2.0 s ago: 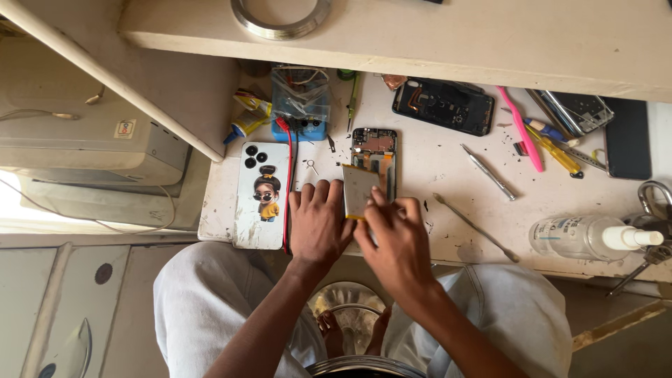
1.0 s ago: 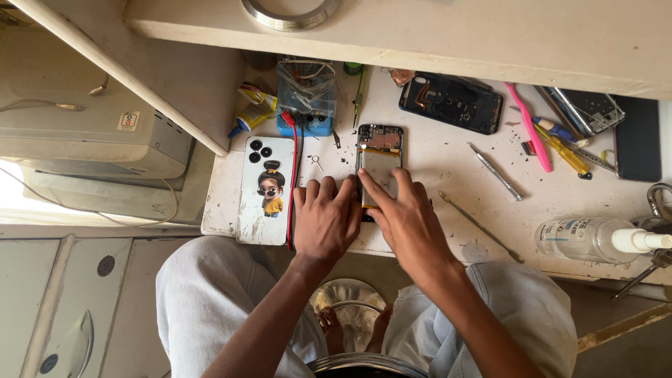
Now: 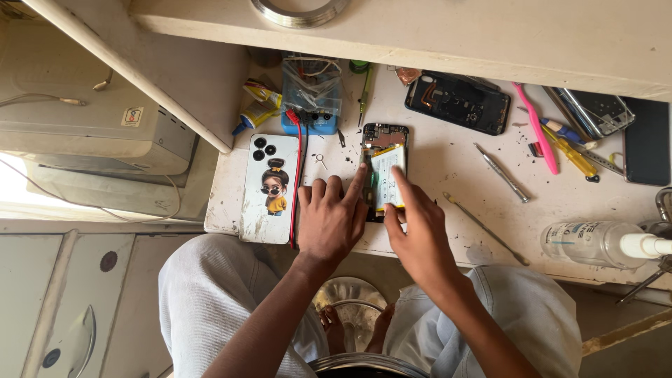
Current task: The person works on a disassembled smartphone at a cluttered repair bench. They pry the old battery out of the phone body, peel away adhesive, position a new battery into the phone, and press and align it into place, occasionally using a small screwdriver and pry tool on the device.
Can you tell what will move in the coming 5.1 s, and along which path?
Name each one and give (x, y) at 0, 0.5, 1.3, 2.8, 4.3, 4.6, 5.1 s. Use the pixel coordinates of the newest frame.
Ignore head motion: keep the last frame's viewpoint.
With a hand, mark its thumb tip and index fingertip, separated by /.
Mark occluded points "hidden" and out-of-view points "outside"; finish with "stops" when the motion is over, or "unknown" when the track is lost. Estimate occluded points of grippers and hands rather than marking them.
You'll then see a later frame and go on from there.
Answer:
silver phone battery with yellow edges: (390, 177) (382, 178) (381, 179) (383, 179) (378, 180) stops
left hand: (360, 202)/(361, 163) (371, 202)/(358, 162) (383, 211)/(357, 161) (379, 211)/(358, 165) (356, 203)/(355, 164) (358, 201)/(354, 165) (360, 195)/(357, 161)
right hand: (385, 208)/(395, 166) (382, 213)/(388, 168) (398, 219)/(384, 185) (394, 212)/(387, 178) (394, 203)/(393, 180) (395, 203)/(395, 179) (375, 198)/(390, 162)

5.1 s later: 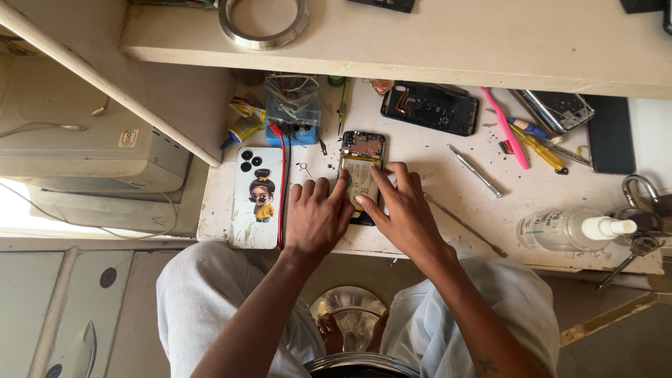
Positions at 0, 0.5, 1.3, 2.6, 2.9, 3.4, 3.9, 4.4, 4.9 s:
right hand: (362, 202)/(373, 167) (370, 198)/(376, 168) (372, 182)/(373, 159) (372, 188)/(373, 158) (375, 188)/(374, 160) (380, 184)/(374, 159) (376, 190)/(375, 159) (387, 186)/(375, 160) (378, 165)/(380, 141)

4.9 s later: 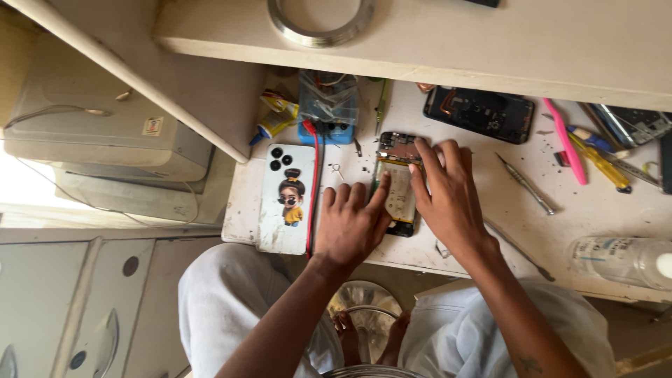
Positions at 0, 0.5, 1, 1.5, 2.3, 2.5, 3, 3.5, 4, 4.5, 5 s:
silver precision screwdriver: (525, 185) (525, 185) (525, 185) (525, 185) (525, 185) (525, 185) (525, 185) (525, 185) (525, 185) (525, 185) (502, 172)
left hand: (385, 210)/(384, 171) (387, 211)/(387, 173) (384, 213)/(384, 175) (381, 211)/(381, 173) (382, 211)/(383, 173) (383, 213)/(384, 174) (381, 197)/(381, 156) (399, 176)/(406, 145) (396, 175)/(407, 146) (396, 180)/(410, 147) (392, 180)/(405, 147)
right hand: (413, 169)/(417, 143) (395, 172)/(396, 143) (393, 178)/(395, 143) (429, 178)/(418, 155) (417, 190)/(411, 163) (416, 190)/(410, 162) (417, 190)/(408, 162) (412, 193)/(407, 166) (419, 196)/(408, 167) (468, 173)/(466, 155) (478, 163)/(481, 153)

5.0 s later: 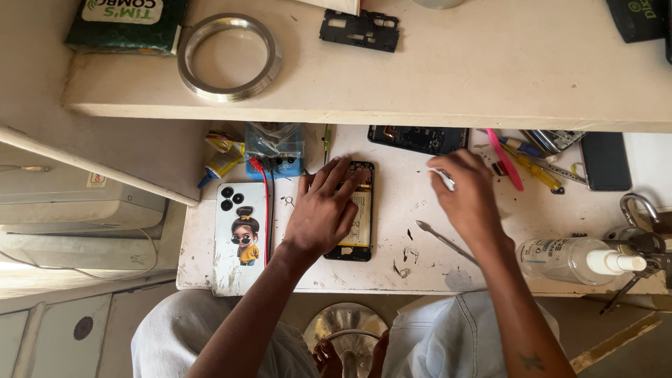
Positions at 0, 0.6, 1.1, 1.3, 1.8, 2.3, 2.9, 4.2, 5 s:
silver phone battery with yellow edges: (359, 216) (361, 215) (368, 221) (371, 224) (375, 224) (374, 223) (375, 224) (365, 221) (368, 222)
opened black smartphone body: (352, 211) (355, 208) (366, 214) (368, 215) (370, 214) (371, 216) (371, 216) (362, 213) (363, 214)
silver precision screwdriver: (450, 185) (478, 197) (478, 197) (478, 197) (478, 197) (478, 197) (478, 197) (473, 192) (370, 148)
left hand: (352, 203)/(361, 169) (347, 194)/(334, 177) (363, 204)/(350, 185) (365, 207)/(352, 189) (368, 208)/(355, 194) (366, 207)/(353, 193) (367, 207)/(353, 189) (360, 206)/(345, 184) (361, 205)/(349, 190)
right hand: (431, 177)/(432, 167) (413, 169)/(417, 164) (367, 159)/(369, 152) (365, 164)/(365, 159) (365, 161)/(364, 159) (360, 165)/(360, 160) (359, 160)/(359, 159) (473, 199)/(481, 190) (370, 145)/(376, 135)

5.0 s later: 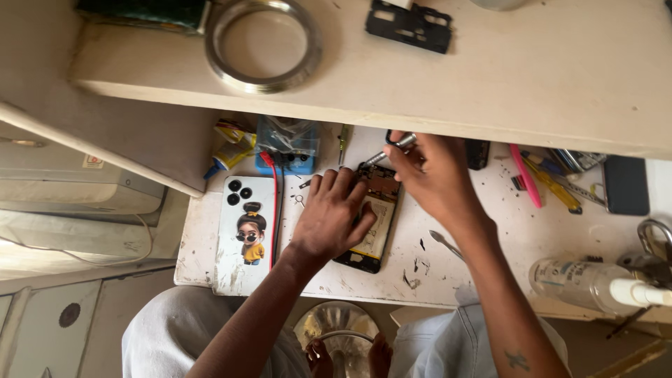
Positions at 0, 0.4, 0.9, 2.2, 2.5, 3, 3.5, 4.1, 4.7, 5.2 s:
silver phone battery with yellow edges: (375, 226) (372, 223) (377, 234) (376, 240) (377, 240) (378, 239) (378, 241) (378, 241) (369, 251) (370, 248)
opened black smartphone body: (371, 217) (367, 215) (372, 226) (373, 232) (373, 233) (372, 233) (373, 234) (373, 233) (366, 240) (366, 238)
silver precision screwdriver: (388, 151) (394, 147) (412, 171) (396, 168) (398, 169) (383, 174) (368, 184) hidden hidden hidden
left hand: (369, 208)/(358, 192) (369, 207)/(357, 189) (374, 225)/(364, 194) (373, 228)/(363, 204) (373, 228)/(363, 204) (372, 227)/(360, 207) (374, 228)/(364, 206) (375, 228)/(366, 205) (372, 231)/(357, 202) (368, 230)/(361, 199)
right hand: (387, 148)/(395, 138) (389, 148)/(399, 134) (400, 166)/(413, 158) (389, 170)/(400, 161) (388, 170)/(399, 162) (379, 165)/(391, 163) (354, 162)/(374, 160) (374, 167)/(372, 159) (362, 187)/(360, 143) (369, 178)/(365, 153)

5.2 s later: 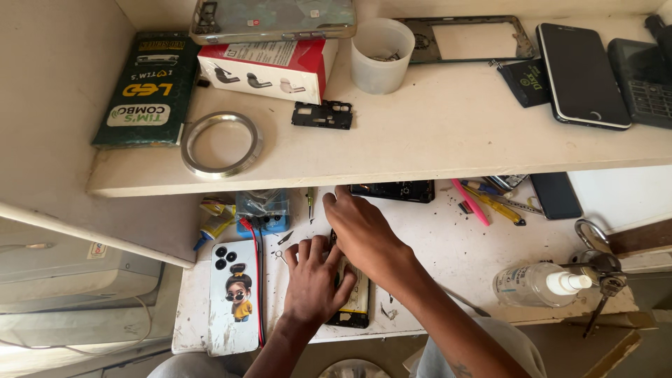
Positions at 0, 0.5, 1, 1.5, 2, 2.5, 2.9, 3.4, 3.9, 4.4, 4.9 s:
silver precision screwdriver: hidden hidden hidden hidden hidden hidden hidden hidden (331, 206) (419, 218) (386, 221)
left hand: (351, 273)/(340, 245) (352, 274)/(339, 245) (350, 276)/(338, 245) (351, 275)/(337, 248) (346, 273)/(335, 250) (348, 272)/(337, 251) (349, 272)/(338, 252) (353, 269)/(338, 252) (354, 267)/(339, 251) (353, 267)/(350, 234) (340, 261)/(329, 239)
right hand: (344, 225)/(336, 204) (341, 223)/(324, 198) (339, 223)/(329, 211) (333, 234)/(326, 214) (340, 223)/(336, 217) (335, 221)/(346, 218) (345, 217)/(339, 213) (341, 210)/(350, 214) (336, 203)/(339, 202) (424, 222)/(430, 215) (373, 234)/(383, 241)

